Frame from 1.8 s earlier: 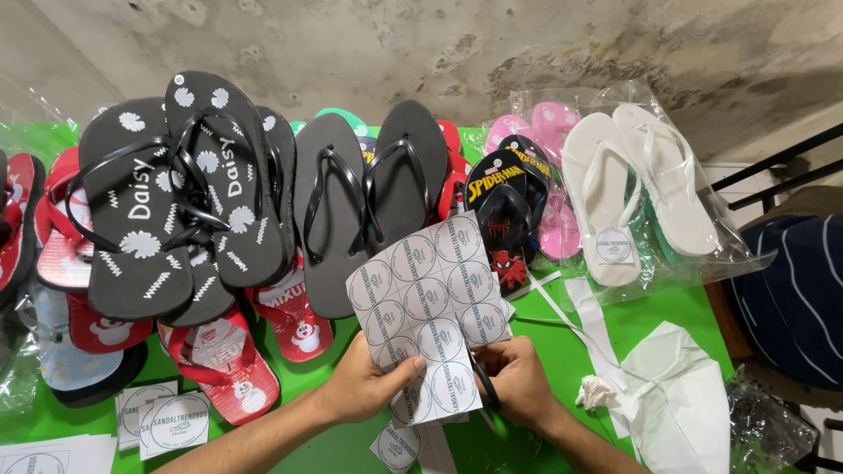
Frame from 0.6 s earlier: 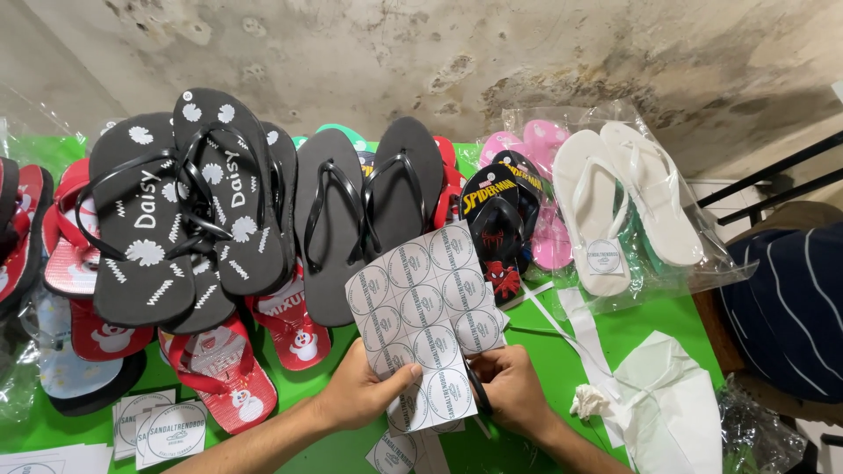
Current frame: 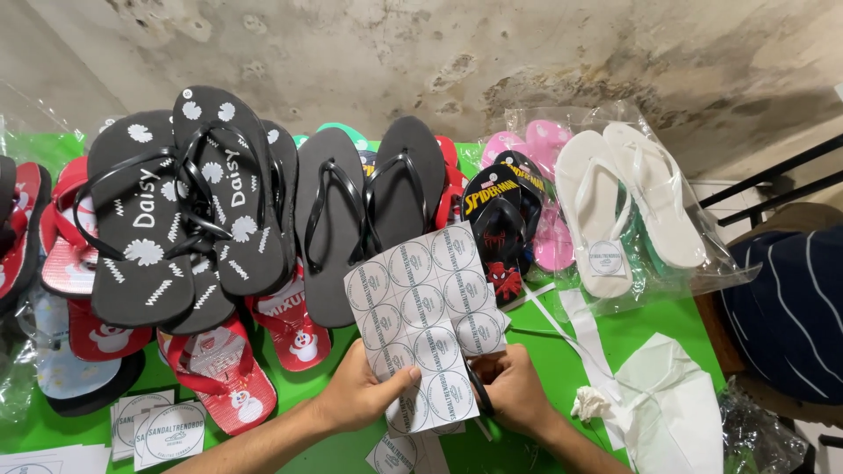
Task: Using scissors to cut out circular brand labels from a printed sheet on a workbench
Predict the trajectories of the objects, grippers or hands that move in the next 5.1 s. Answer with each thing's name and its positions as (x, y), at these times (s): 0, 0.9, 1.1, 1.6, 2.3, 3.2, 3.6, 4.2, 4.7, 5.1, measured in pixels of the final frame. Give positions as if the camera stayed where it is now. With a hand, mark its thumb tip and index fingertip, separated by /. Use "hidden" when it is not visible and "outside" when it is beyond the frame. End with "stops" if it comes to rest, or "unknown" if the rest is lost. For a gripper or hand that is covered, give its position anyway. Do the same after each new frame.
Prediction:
printed sheet of circular labels: (424, 323) (427, 345) (444, 330) (429, 348) (398, 346) (396, 298) stops
black-handled scissors: (476, 383) (521, 334) (536, 324) (514, 348) (500, 367) (472, 390) (479, 407) (478, 403) (472, 390) (471, 386)
left hand: (417, 364)/(428, 346) (409, 384)/(410, 383) (359, 395)/(429, 329) (411, 453)/(436, 367) (439, 423)/(428, 401) (409, 348)/(406, 320) (409, 343)/(394, 364) stops
right hand: (443, 390)/(440, 365) (489, 337)/(502, 324) (504, 323)/(518, 310) (481, 347)/(494, 339) (464, 368)/(476, 354) (440, 399)/(446, 382) (474, 441)/(467, 426) (471, 434)/(469, 424) (452, 417)/(457, 405) (450, 413)/(455, 401)

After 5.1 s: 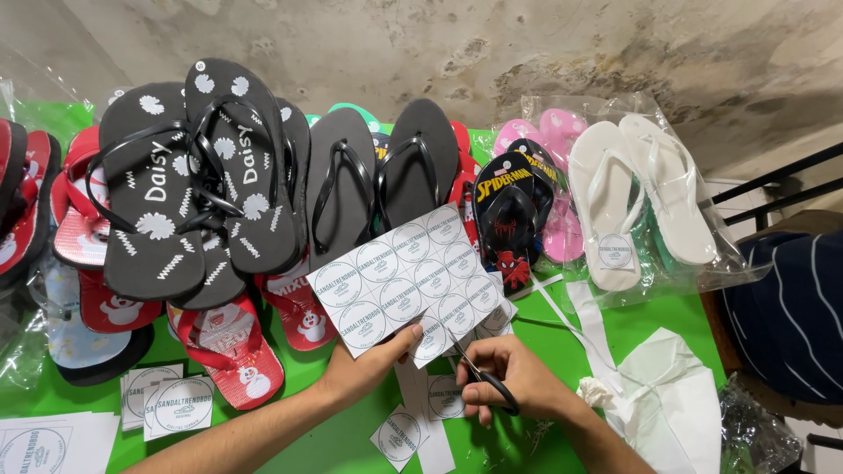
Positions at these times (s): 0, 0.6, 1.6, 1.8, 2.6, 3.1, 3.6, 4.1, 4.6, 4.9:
left hand: (417, 326)/(404, 354) (417, 326)/(403, 356) (418, 326)/(406, 357) (416, 326)/(406, 352) (414, 327)/(402, 353) (419, 329)/(406, 350) (419, 329)/(407, 353) (420, 329)/(426, 313) stops

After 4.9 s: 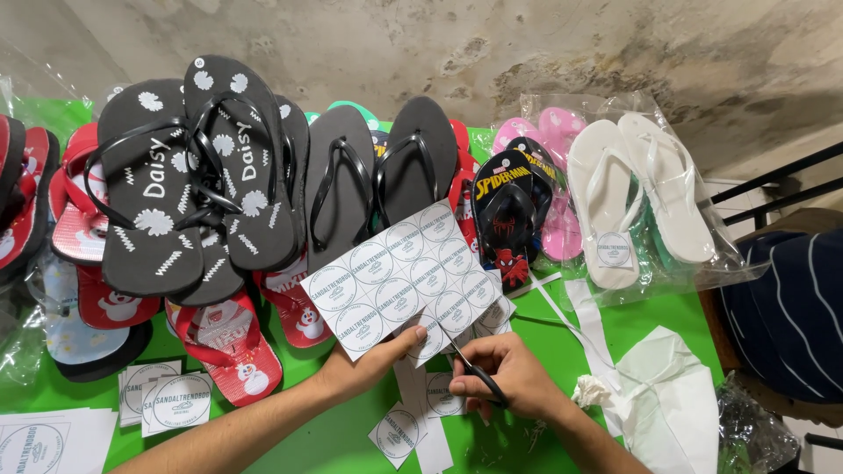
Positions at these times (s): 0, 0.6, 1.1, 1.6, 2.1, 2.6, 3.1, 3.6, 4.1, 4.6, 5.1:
left hand: (407, 316)/(426, 305) (422, 328)/(421, 309) (423, 329)/(431, 328) (417, 323)/(432, 328) (425, 332)/(428, 324) (427, 332)/(427, 337) (430, 333)/(426, 330) (429, 335)/(434, 315) (429, 335)/(427, 328) (419, 328)/(422, 319) (416, 322)/(400, 351)

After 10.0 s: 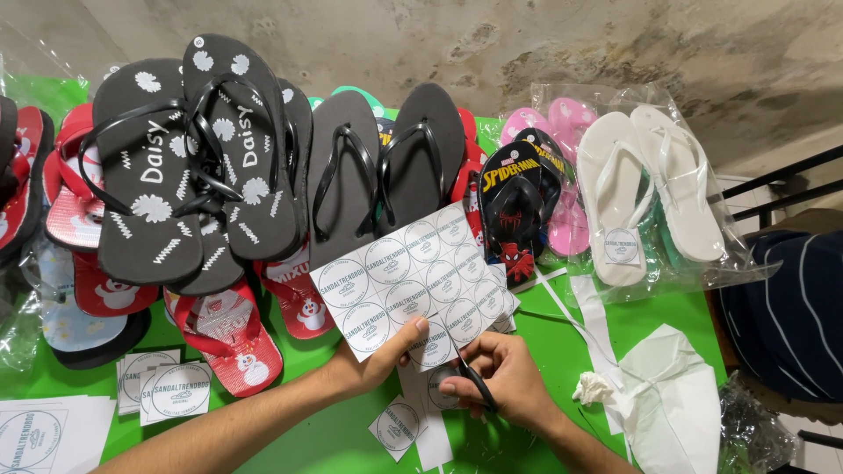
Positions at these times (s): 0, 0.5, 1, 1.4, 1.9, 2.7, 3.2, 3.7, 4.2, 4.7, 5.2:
printed sheet of circular labels: (408, 280) (389, 288) (404, 313) (418, 309) (418, 306) (363, 282) (355, 284) (366, 288) stops
black-handled scissors: (466, 369) (499, 368) (520, 315) (529, 316) (527, 321) (481, 385) (472, 380) (469, 383) (466, 380) stops
single square brand label: hidden (409, 355) (395, 382) (401, 390) stops
left hand: (425, 323)/(410, 351) (408, 327)/(421, 311) (402, 351)/(427, 342) (409, 360)/(431, 351) (438, 352)/(427, 397) (423, 331)/(428, 361) (420, 330)/(418, 371) (428, 343)/(430, 371) stops
right hand: (440, 388)/(459, 370) (468, 387)/(480, 360) (493, 314)/(508, 300) (492, 320)/(511, 307) (493, 325)/(511, 308) (462, 416)/(468, 384) (450, 407)/(460, 374) (446, 409)/(461, 379) (444, 405)/(460, 377) (445, 403)/(460, 373) (446, 398)/(457, 374)

